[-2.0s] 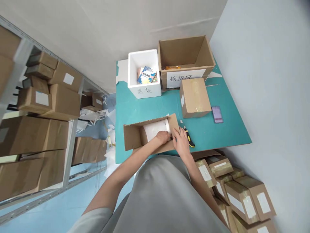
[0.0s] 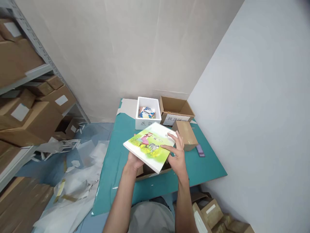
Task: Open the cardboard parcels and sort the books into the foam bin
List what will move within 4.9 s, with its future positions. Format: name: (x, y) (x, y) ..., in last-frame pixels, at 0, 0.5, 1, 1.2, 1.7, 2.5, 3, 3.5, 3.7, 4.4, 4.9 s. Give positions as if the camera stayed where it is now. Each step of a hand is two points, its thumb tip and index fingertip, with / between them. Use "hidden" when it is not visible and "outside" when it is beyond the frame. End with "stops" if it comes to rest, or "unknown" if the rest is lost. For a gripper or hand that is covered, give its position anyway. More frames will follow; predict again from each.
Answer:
white and green picture book: (151, 146) (152, 141) (161, 141) (174, 134) (186, 138) (188, 130) (187, 130) (181, 130) (179, 128) (183, 128) (182, 129)
white foam wrapping sheet: (158, 154) (159, 161) stops
left hand: (138, 135)/(152, 134) (136, 137)/(148, 134) (158, 138)/(161, 135) (174, 140)/(172, 137) (173, 139)/(168, 136) (185, 144)/(182, 140) (171, 144)/(169, 144) (173, 144)/(168, 141) (175, 144)/(170, 140) (173, 143)/(161, 134) (176, 142)/(168, 138)
right hand: (165, 149)/(160, 147) (167, 150)/(159, 144) (161, 149)/(164, 139) (172, 143)/(173, 131) (200, 127)/(193, 127) (199, 130)/(190, 126) (199, 132)/(190, 125) (194, 130)/(186, 124) (190, 132)/(186, 123) (198, 132)/(188, 126) (195, 132)/(185, 126)

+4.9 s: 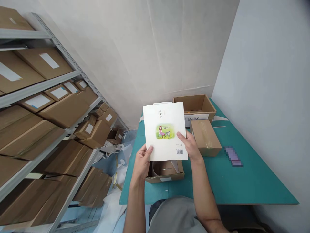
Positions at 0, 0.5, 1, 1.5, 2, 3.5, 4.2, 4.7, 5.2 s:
white and green picture book: (165, 131) (161, 126) (168, 129) (164, 128) (170, 123) (169, 127) (176, 122) (188, 102) hidden
left hand: (153, 146)/(155, 141) (161, 147)/(161, 141) (156, 143)/(149, 135) (158, 147)/(159, 143) (180, 161)/(178, 144) (171, 142)/(170, 136) (178, 134)/(174, 125) (185, 128)/(187, 122) (165, 171)/(162, 163)
right hand: (177, 133)/(172, 127) (158, 144)/(161, 127) (179, 130)/(174, 126) (176, 130)/(179, 121) (172, 132)/(170, 128) (172, 130)/(165, 135) (181, 120)/(179, 120) (192, 110)/(191, 112) (177, 159)/(177, 155)

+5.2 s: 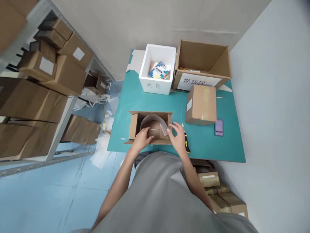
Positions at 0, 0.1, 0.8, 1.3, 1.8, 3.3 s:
white foam wrapping sheet: (154, 123) (153, 122) (122, 125) (82, 175) stops
left hand: (152, 136)/(150, 127) (153, 138)/(150, 127) (109, 115)/(113, 114) (120, 125)/(118, 122) (136, 140)/(136, 137) (139, 135)/(139, 134)
right hand: (169, 129)/(169, 125) (164, 133)/(163, 129) (166, 134)/(167, 127) (166, 132)/(172, 123) (169, 140)/(168, 134) (160, 140)/(158, 142)

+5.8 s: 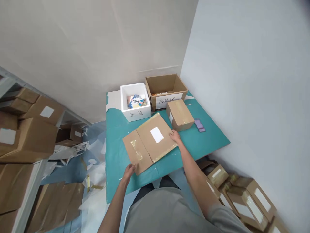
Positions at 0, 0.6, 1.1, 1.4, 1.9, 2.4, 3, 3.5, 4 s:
opened cardboard box: (150, 142) (177, 198) outside outside outside outside outside outside hidden
left hand: (135, 164)/(134, 165) (163, 191)/(163, 190) outside outside outside outside outside (155, 215)/(153, 215) (141, 174)/(141, 173)
right hand: (168, 134)/(169, 133) outside outside outside unknown

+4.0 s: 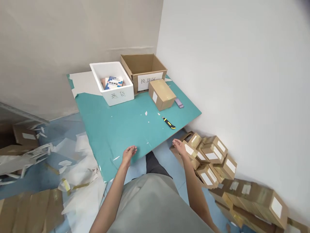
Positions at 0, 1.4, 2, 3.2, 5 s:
taped cardboard parcel: (162, 95) (141, 119) (139, 126) (144, 121) (143, 131)
left hand: (135, 147)/(135, 147) (144, 133)/(141, 131) (147, 143)/(143, 139) (142, 130)/(138, 129) (146, 137)/(140, 134)
right hand: (173, 140)/(173, 140) (157, 123)/(158, 121) unknown

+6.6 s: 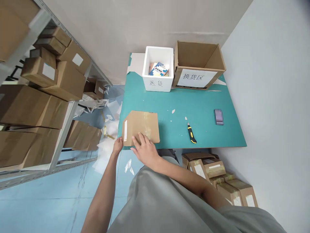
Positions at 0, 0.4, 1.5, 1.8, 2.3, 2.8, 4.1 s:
taped cardboard parcel: (141, 128) (150, 129) (160, 136) (161, 132) (161, 127) (162, 133) (162, 124)
left hand: (123, 136)/(124, 138) (132, 135)/(132, 132) (142, 141)/(142, 134) (145, 141)/(142, 132) (147, 136)/(143, 127) (147, 149)/(145, 142) (147, 113)/(143, 115)
right hand: (131, 149)/(132, 137) (168, 129)/(168, 125) (181, 138)/(178, 135) (180, 135)/(179, 130) (178, 130)/(179, 122) (179, 145)/(181, 141) (176, 113)/(179, 115)

